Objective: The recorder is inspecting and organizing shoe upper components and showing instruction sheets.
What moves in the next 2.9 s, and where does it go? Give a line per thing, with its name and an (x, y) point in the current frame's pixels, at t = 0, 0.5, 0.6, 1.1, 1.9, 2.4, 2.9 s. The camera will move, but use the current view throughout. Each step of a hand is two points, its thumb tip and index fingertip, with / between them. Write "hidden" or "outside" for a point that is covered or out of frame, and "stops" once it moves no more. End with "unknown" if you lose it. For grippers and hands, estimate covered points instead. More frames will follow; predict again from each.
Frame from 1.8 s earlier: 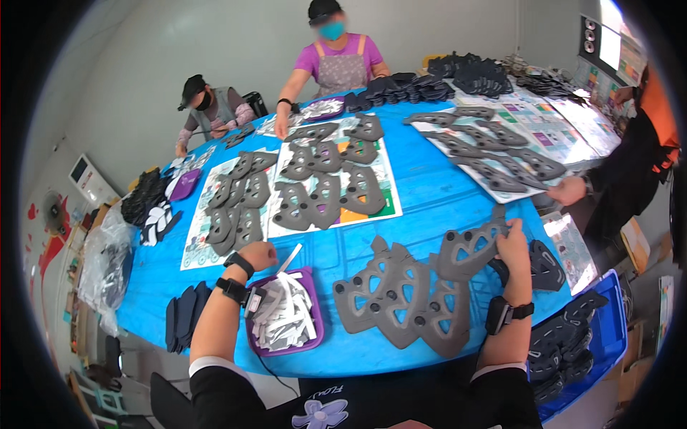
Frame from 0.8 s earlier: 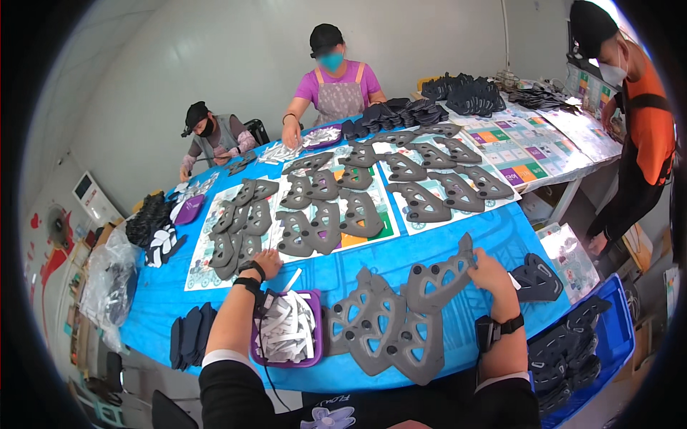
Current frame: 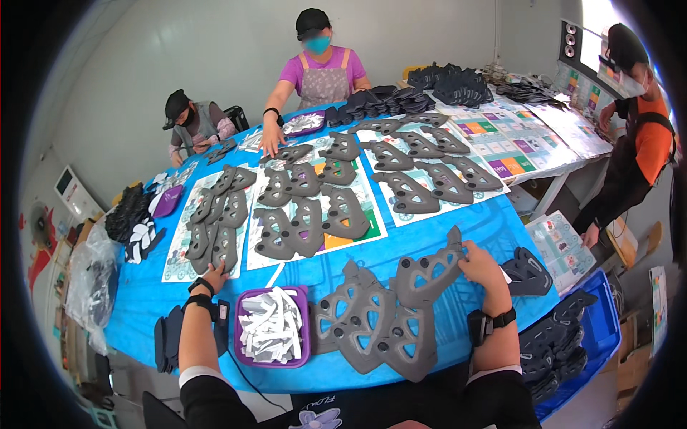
left hand: (228, 276)/(223, 258) (228, 268)/(206, 237) (229, 262)/(205, 231) (225, 268)/(212, 240) outside unknown
right hand: (461, 260)/(463, 243) (454, 257)/(457, 240) (453, 257)/(458, 243) (445, 257)/(451, 244) (541, 368)/(560, 375) unknown

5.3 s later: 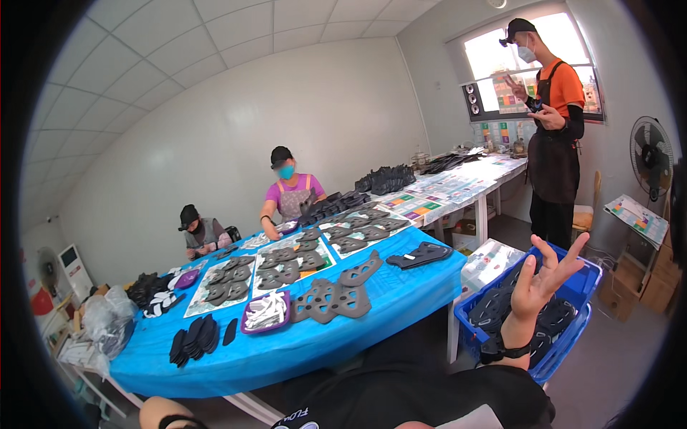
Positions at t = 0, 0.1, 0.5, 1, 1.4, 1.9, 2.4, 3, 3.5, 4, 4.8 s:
right hand: (537, 256)/(586, 258) (534, 255)/(584, 256) (530, 256)/(578, 255) (523, 258)/(567, 247) (478, 265)/(491, 238) (452, 382)/(452, 377) (481, 365)/(484, 360) (489, 239)/(514, 200) (509, 251)/(511, 215) (498, 261)/(528, 227) (461, 292)/(497, 235)

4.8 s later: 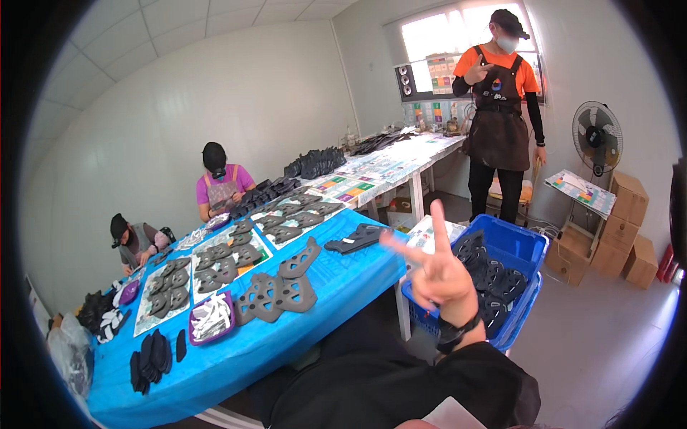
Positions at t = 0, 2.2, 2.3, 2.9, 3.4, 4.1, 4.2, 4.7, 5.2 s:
left hand: outside outside outside (243, 425)/(243, 418) outside outside outside outside outside/(264, 426)
right hand: (417, 277)/(452, 215) (487, 243)/(449, 264) (482, 231)/(448, 234) (367, 336)/(354, 321) (425, 365)/(421, 361) (448, 381)/(447, 381) (456, 376)/(458, 374) (385, 351)/(389, 350) (367, 352)/(370, 347)

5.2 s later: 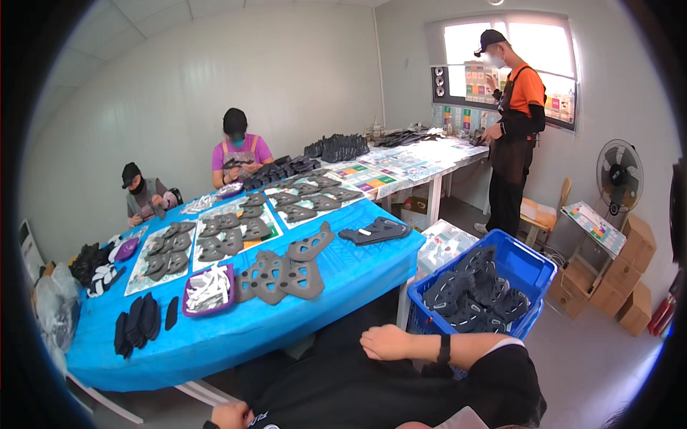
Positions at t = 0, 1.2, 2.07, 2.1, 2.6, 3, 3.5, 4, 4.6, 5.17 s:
grey shoe upper with cutouts: (310, 246) (310, 246) (318, 250) (318, 251) (318, 244) (315, 248) (318, 241) (320, 211) (321, 219) (321, 219)
left hand: (245, 412)/(246, 407) (249, 344)/(243, 345) (291, 299)/(298, 293) (291, 299)/(296, 294) (299, 300)/(306, 287) (293, 301)/(301, 291) stops
right hand: (366, 348)/(370, 344) (320, 293)/(324, 291) (330, 256)/(326, 250) (329, 256)/(326, 251) (323, 250)/(323, 242) (319, 254)/(324, 242) (325, 246)/(321, 238) (322, 217)/(320, 209) (310, 243)/(315, 246) (313, 263)/(311, 252)

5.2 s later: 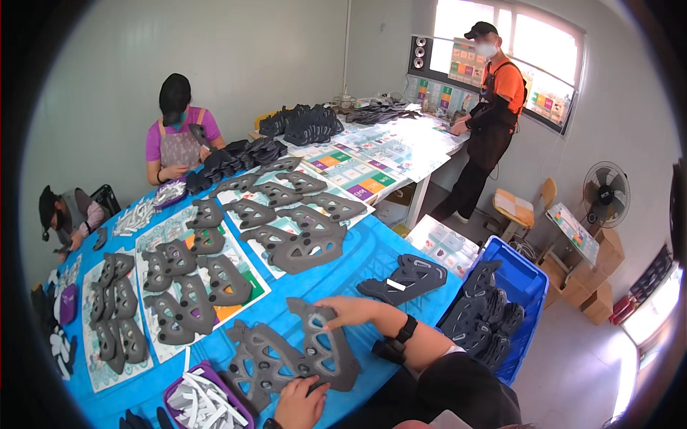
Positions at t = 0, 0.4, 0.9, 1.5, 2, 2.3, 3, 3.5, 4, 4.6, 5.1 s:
grey shoe upper with cutouts: (327, 344) (314, 258) (292, 274) stops
grey shoe upper with cutouts: (269, 355) (269, 355) (269, 355) (302, 293) (307, 278) stops
grey shoe upper with cutouts and black face: (244, 371) (244, 371) (244, 371) (244, 371) (285, 370) (290, 361) (313, 355) (351, 271) (340, 284) (338, 293) (334, 284)
thin white strip: (187, 358) (187, 358) (187, 358) (187, 358) (187, 358) (187, 358) (187, 358) (187, 358) (193, 351) (185, 361) (332, 390)
left hand: (322, 397)/(324, 383) (319, 394)/(317, 378) (311, 394)/(313, 379) (320, 390)/(312, 370) (308, 391)/(307, 371) (312, 396)/(301, 386) (319, 395)/(299, 376) (190, 397)/(184, 387) (199, 362)/(188, 358) (199, 388)/(193, 375) (324, 401)/(326, 397)
right hand: (325, 330)/(312, 308) (345, 263)/(340, 256) (311, 317)/(306, 292) (339, 272)/(336, 261) (316, 318)/(307, 301) (341, 300)/(322, 293) (338, 365)/(323, 339) (389, 292)/(397, 276) (383, 297)/(388, 285) (383, 304)/(388, 291) (385, 302)/(389, 286)

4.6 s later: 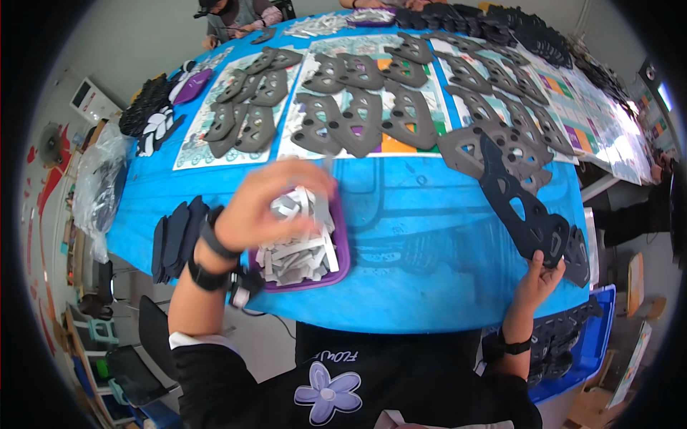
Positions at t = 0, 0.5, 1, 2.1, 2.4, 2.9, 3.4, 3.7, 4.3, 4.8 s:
grey shoe upper with cutouts and black face: (520, 209) (530, 199) (500, 218) (502, 214) (502, 214) (502, 214) (499, 214) (464, 270) (442, 282) (411, 276)
thin white strip: (327, 168) (440, 297) (435, 296) (422, 304) (416, 303) (433, 310) (441, 307) (438, 306) (432, 304) (427, 302)
left hand: (318, 209)/(322, 191) (422, 301)/(427, 299) (412, 305)/(419, 296) (415, 311)/(413, 299) (408, 309)/(411, 289) (413, 311)/(415, 305) (423, 316)/(429, 310) (418, 321)/(424, 311) (405, 312)/(406, 301) (366, 294)/(365, 289)
right hand: (539, 253)/(550, 246) (547, 255)/(560, 243) (539, 259)/(552, 240) (539, 258)/(554, 239) (539, 258)/(554, 239) (540, 258)/(553, 239) (538, 261)/(552, 240) (524, 282)/(543, 252) (493, 302)/(514, 273) unknown

